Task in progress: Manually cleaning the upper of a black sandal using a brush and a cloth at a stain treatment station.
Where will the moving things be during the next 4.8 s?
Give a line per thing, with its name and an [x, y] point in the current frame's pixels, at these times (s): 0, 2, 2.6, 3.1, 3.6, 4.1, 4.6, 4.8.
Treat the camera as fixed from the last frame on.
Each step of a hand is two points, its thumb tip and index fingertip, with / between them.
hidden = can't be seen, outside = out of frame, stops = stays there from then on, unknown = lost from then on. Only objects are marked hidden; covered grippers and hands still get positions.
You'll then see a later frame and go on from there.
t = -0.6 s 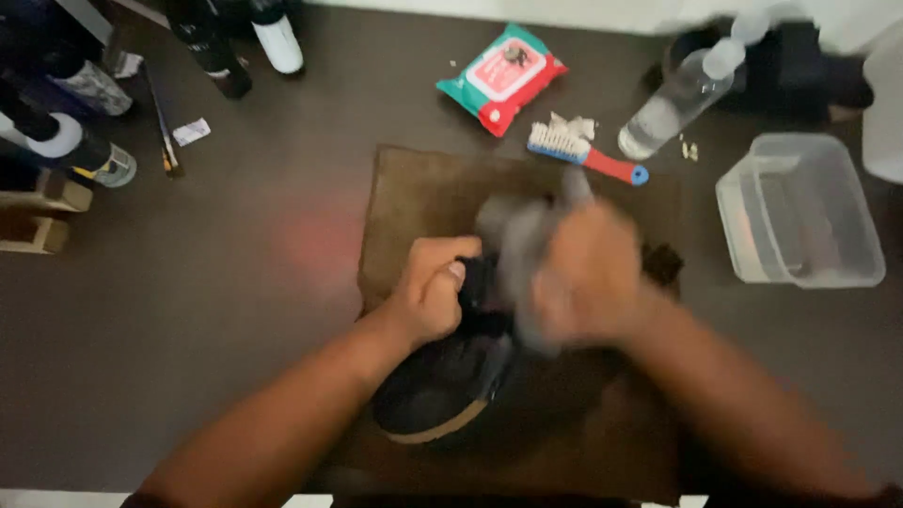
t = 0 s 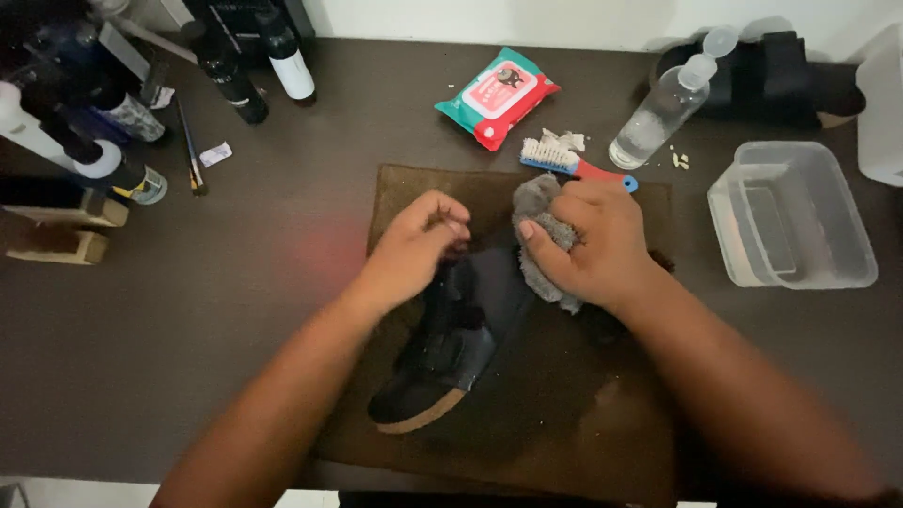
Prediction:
black sandal with cork sole: [454, 332] [435, 345] [427, 327] [443, 323] [452, 315] [450, 319] [452, 318] [450, 310]
gray cloth: [545, 243] [527, 245] [490, 285] [517, 240] [504, 320] [500, 333] [513, 312] [546, 276]
left hand: [453, 227]/[466, 224] [538, 204]/[543, 224] [530, 216]/[538, 220] [529, 208]/[536, 214] [487, 196]/[525, 188] [450, 367]/[438, 306] [436, 333]/[444, 369] [438, 325]/[439, 364]
right hand: [527, 218]/[575, 242] [503, 265]/[551, 275] [462, 334]/[477, 331] [499, 277]/[523, 275] [496, 392]/[485, 346] [514, 347]/[491, 336] [513, 260]/[528, 263] [471, 298]/[513, 305]

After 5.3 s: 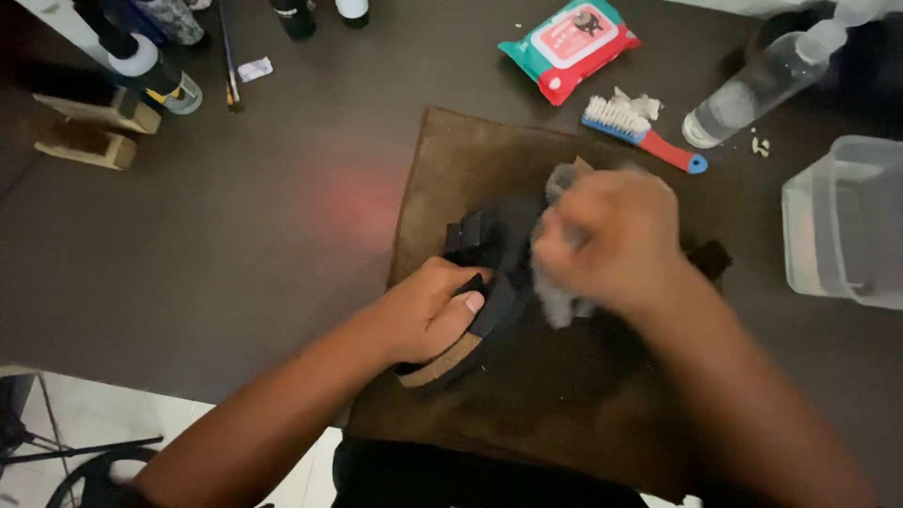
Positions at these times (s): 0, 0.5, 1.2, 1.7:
gray cloth: [564, 254] [642, 220] stops
dark shoe brush: [698, 268] [698, 268] [698, 268] [680, 287]
left hand: [480, 291]/[458, 315] [472, 285]/[479, 316] [435, 278]/[475, 297] [441, 292]/[472, 306]
right hand: [543, 246]/[554, 251] [676, 139]/[702, 194] [685, 278]/[755, 208] [632, 331]/[750, 231]

